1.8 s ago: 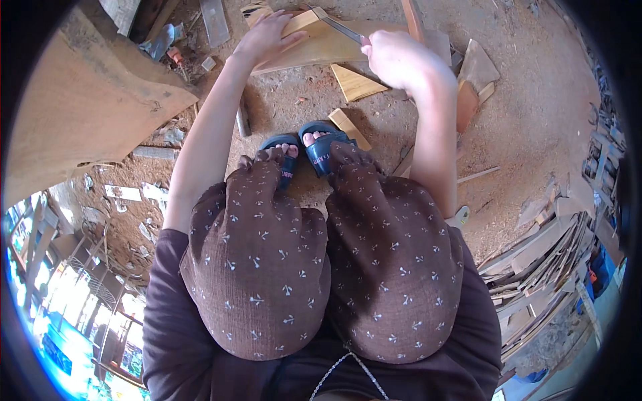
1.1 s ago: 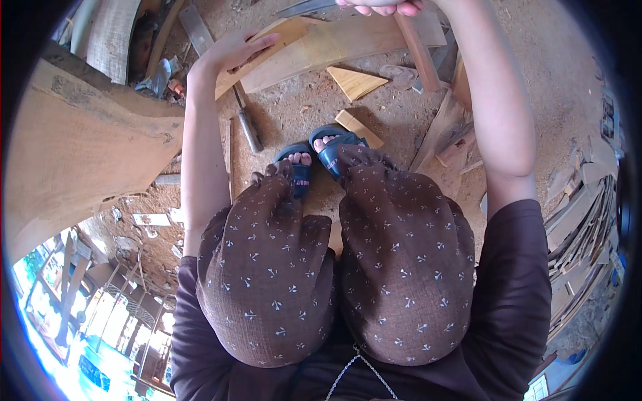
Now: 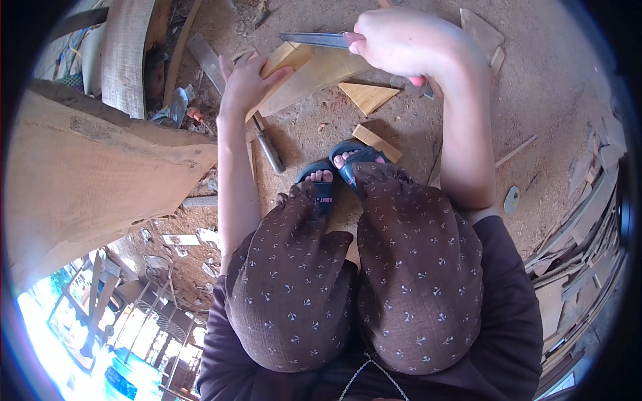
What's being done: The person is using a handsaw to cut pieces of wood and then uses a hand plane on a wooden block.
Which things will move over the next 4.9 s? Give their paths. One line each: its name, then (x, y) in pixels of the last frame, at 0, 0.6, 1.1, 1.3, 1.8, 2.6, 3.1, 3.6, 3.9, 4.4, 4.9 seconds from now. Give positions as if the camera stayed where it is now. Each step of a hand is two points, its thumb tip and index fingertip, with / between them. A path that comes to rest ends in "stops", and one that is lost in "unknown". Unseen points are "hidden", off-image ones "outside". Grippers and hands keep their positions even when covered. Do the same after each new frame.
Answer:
handsaw with thin blade: (326, 40) (365, 18) (363, 24) (354, 38) (344, 42) (348, 44) (348, 46) (346, 46) (340, 44) (345, 48) (354, 54)
long yellowish wood piece: (278, 68) (281, 68) (258, 73) (249, 87) (261, 79) (273, 77) (266, 79) (257, 86) (254, 85) (271, 82) (262, 83)
left hand: (290, 70)/(266, 61) (291, 46)/(283, 66) (302, 44)/(289, 66) (295, 47)/(282, 71) (290, 48)/(282, 64) (292, 46)/(281, 68) (294, 49)/(281, 69) (294, 49)/(281, 72) (292, 50)/(275, 76) (295, 50)/(281, 75) (286, 49)/(274, 75)
right hand: (366, 40)/(386, 54) (380, 43)/(380, 56) (381, 53)/(385, 56) (385, 69)/(392, 74) (376, 74)/(387, 79) (381, 78)/(387, 81) (381, 80)/(390, 86) (380, 80)/(388, 85) (380, 82)/(387, 86) (388, 91)/(394, 97) (412, 107)/(414, 108)

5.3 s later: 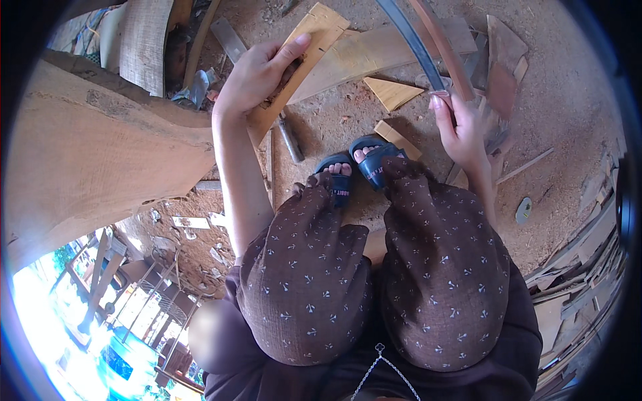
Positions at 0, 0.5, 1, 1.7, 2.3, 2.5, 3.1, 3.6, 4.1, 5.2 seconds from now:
handsaw with thin blade: (413, 42) (395, 41) (391, 49) (368, 63) (362, 67) (359, 57) (353, 70) (369, 78) (356, 64) (355, 40)
long yellowish wood piece: (299, 64) (318, 68) (325, 65) stops
short wooden block with dark streaks: hidden (285, 42) (289, 46) (300, 55) (303, 68) (311, 67) (297, 70) (308, 69) (304, 69) (316, 64)
left hand: (308, 40)/(295, 68) (342, 67)/(319, 53) (303, 43)/(264, 45) (318, 63)/(296, 49) (325, 48)/(306, 47) (324, 49)/(310, 45) (312, 49)/(295, 47) (324, 48)/(303, 42) (316, 50)/(303, 45) (321, 40)/(314, 36)
right hand: (438, 102)/(432, 101) (416, 94)/(414, 94) (409, 90)/(409, 92) (387, 96)/(393, 97) (375, 98)/(379, 93) (370, 83)/(372, 79) (367, 108)/(368, 102) (381, 115)/(383, 110) (372, 99)/(375, 96) (370, 70)/(375, 72)

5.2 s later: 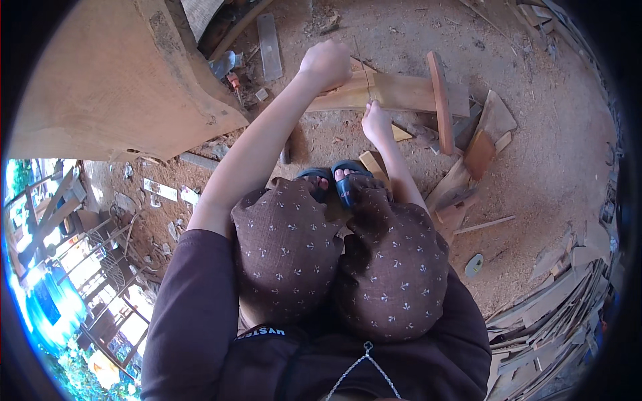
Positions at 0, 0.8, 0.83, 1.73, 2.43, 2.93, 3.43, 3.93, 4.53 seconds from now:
handsaw with thin blade: (365, 78) (361, 109) (360, 103) (363, 111) (365, 113) (364, 117) (360, 109) (370, 113) (362, 99)
short wooden block with dark streaks: (331, 86) (314, 85) (316, 85) (321, 87) (320, 87) (323, 91) (322, 84) (330, 85) (324, 86)
left hand: (342, 68)/(337, 64) (332, 74)/(322, 67) (330, 74)/(321, 69) (337, 75)/(326, 69) (335, 73)/(325, 68) (334, 73)/(329, 71) (333, 75)/(325, 67) (338, 67)/(331, 62) (335, 72)/(329, 65)
right hand: (368, 107)/(371, 110) (364, 133)/(366, 134) (364, 131)/(366, 132) (365, 146)/(369, 147) (371, 146)/(374, 150) (366, 150)/(369, 148) (361, 140)/(365, 142) (372, 144)/(373, 141) (366, 130)/(368, 131)

